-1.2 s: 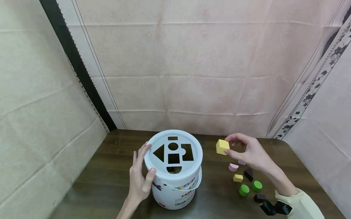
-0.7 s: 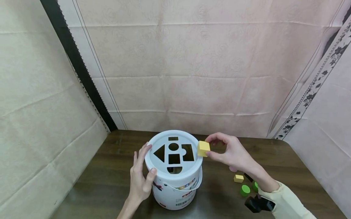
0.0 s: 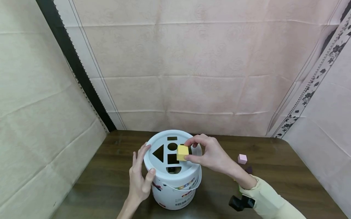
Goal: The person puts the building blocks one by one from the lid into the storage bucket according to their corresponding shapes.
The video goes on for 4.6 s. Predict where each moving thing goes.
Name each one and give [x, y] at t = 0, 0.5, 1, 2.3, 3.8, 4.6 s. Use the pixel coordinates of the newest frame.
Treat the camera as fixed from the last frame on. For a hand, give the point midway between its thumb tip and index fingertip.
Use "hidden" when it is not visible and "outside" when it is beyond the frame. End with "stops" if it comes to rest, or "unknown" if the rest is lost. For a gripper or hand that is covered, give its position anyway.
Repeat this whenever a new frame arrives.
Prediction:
yellow cube block: [183, 153] [174, 156] hidden hidden hidden hidden
right hand: [184, 153] [175, 156] [184, 146] [264, 182] [262, 196] [260, 195]

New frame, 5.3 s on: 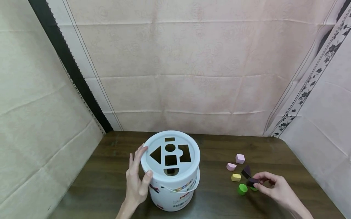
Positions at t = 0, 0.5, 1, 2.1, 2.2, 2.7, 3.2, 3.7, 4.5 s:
dark brown rectangular block: [252, 182] [246, 173] [233, 158] [202, 136] [199, 135] [183, 134] [173, 134] [170, 137] hidden
right hand: [253, 183] [246, 173] [233, 158] [202, 136] [199, 135] [183, 133] [173, 134] [170, 136] [222, 137]

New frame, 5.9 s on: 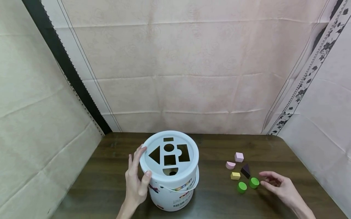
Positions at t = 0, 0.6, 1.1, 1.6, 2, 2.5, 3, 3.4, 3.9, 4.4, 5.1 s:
green cylinder block: [254, 182] [254, 182] [254, 182] [254, 183] [254, 183] [250, 175] [244, 167] [235, 160] [226, 153] [215, 145] [190, 142]
right hand: [259, 179] [258, 182] [255, 182] [253, 182] [253, 181] [250, 174] [243, 167] [234, 160] [225, 153] [214, 145] [189, 142]

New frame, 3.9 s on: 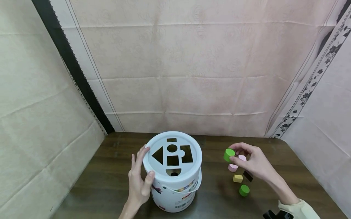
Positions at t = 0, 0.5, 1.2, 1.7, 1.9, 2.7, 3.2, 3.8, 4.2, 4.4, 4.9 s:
green cylinder block: [229, 155] [218, 147] [194, 143] [179, 144] [176, 144] hidden hidden hidden hidden hidden hidden
right hand: [229, 155] [217, 146] [192, 143] [178, 143] [175, 144] [201, 134] [239, 152] [252, 169] [252, 172] stops

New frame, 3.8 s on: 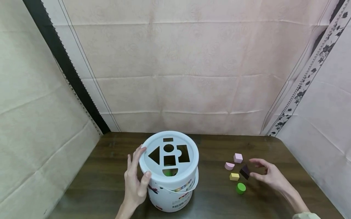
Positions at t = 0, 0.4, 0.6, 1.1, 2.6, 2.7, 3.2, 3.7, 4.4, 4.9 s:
dark brown triangular block: [245, 172] [245, 172] [245, 172] [245, 172] [241, 164] [239, 163] [233, 155] [225, 150] [210, 142] [194, 143]
right hand: [249, 167] [248, 170] [247, 170] [246, 170] [241, 164] [240, 163] [235, 155] [227, 149] [212, 142] [197, 143]

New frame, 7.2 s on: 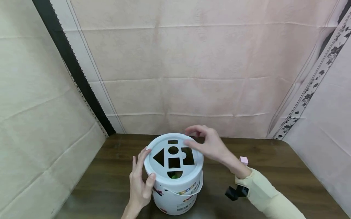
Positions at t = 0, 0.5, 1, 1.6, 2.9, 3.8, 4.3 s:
right hand: [184, 139] [228, 141] [248, 152] [251, 156] [247, 159] [245, 161] [244, 160]

